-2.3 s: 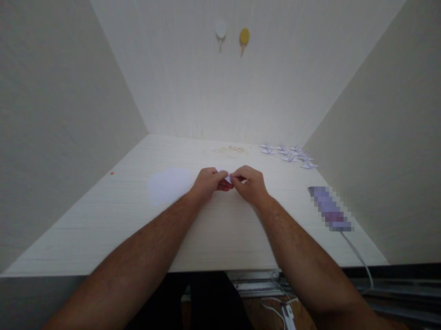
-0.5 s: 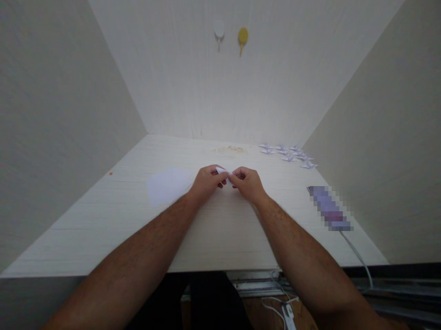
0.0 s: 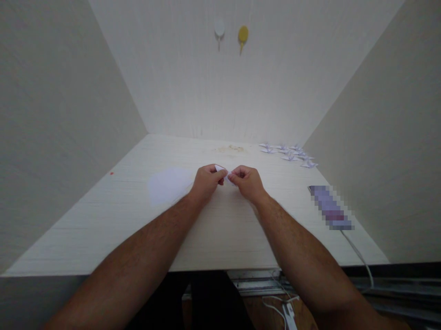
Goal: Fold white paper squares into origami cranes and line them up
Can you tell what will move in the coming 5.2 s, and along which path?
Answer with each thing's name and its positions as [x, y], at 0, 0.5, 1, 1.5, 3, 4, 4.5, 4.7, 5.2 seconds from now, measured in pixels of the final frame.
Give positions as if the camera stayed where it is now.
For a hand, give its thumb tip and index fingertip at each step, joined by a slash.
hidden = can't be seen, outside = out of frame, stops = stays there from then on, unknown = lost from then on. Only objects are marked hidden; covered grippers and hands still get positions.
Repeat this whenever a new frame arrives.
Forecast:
left hand: [227, 172]/[226, 175] [230, 172]/[227, 175] [229, 175]/[224, 178] [234, 181]/[230, 178] [231, 174]/[230, 175] stops
right hand: [228, 175]/[232, 179] [229, 175]/[232, 178] [234, 173]/[231, 170] [233, 175]/[233, 177] [231, 174]/[232, 174] [230, 175]/[232, 176] [231, 175]/[233, 177] [230, 175]/[233, 177] [230, 174]/[233, 170]

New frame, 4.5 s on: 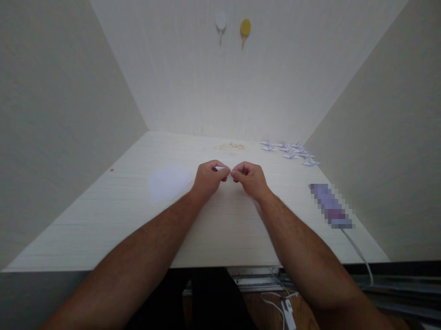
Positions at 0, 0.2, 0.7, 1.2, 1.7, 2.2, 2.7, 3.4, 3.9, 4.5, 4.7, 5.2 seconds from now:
left hand: [229, 170]/[228, 172] [230, 169]/[229, 171] [230, 169]/[226, 166] [228, 166]/[223, 162] [231, 167]/[226, 164] [235, 172]/[230, 168] [232, 174]/[230, 167] [231, 173]/[230, 169] [233, 171]/[229, 170] [230, 168]/[224, 166] [231, 168]/[228, 170] [232, 170]/[229, 171]

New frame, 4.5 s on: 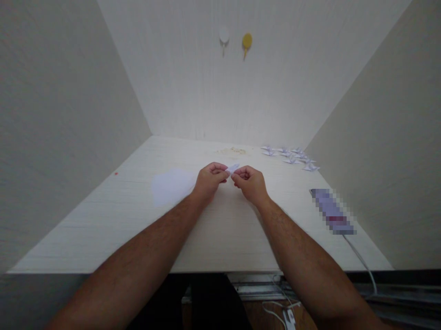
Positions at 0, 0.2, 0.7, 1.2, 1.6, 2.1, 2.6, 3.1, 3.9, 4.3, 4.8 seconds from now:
right hand: [232, 175]/[236, 176] [234, 174]/[237, 175] [234, 175]/[235, 175] [234, 175]/[235, 177] [235, 172]/[234, 173] [234, 172]/[234, 173] [235, 172]/[234, 173] [236, 171]/[234, 174] [235, 171]/[235, 171] [235, 171]/[237, 173] [236, 171]/[240, 166]

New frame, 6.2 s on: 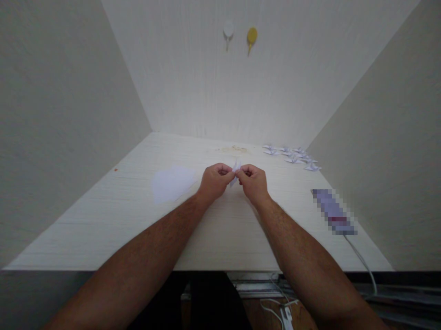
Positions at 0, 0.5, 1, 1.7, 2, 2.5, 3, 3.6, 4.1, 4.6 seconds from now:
left hand: [236, 173]/[232, 175] [233, 171]/[232, 164] [233, 181]/[233, 177] [234, 177]/[229, 170] [235, 177]/[230, 171] [236, 177]/[231, 174] [234, 175]/[231, 174] [234, 176]/[226, 170] [231, 175]/[232, 166] [235, 175]/[233, 166]
right hand: [237, 171]/[237, 175] [231, 174]/[235, 177] [234, 177]/[236, 176] [234, 175]/[237, 174] [235, 177]/[239, 175] [237, 177]/[236, 174] [239, 180]/[236, 179] [236, 175]/[239, 179] stops

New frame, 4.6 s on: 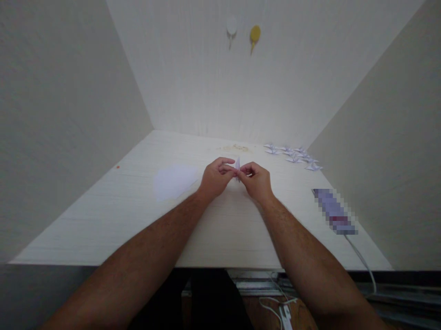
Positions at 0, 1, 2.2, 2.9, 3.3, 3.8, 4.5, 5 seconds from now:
partly folded white paper crane: [236, 167] [237, 176] [236, 173] [235, 177] [236, 183] [229, 167] [233, 171] [233, 172]
left hand: [237, 173]/[235, 164] [237, 176]/[235, 172] [239, 175]/[233, 172] [238, 175]/[233, 172] [237, 181]/[235, 175] [229, 169]/[227, 163] [237, 178]/[234, 169] [238, 180]/[236, 171]

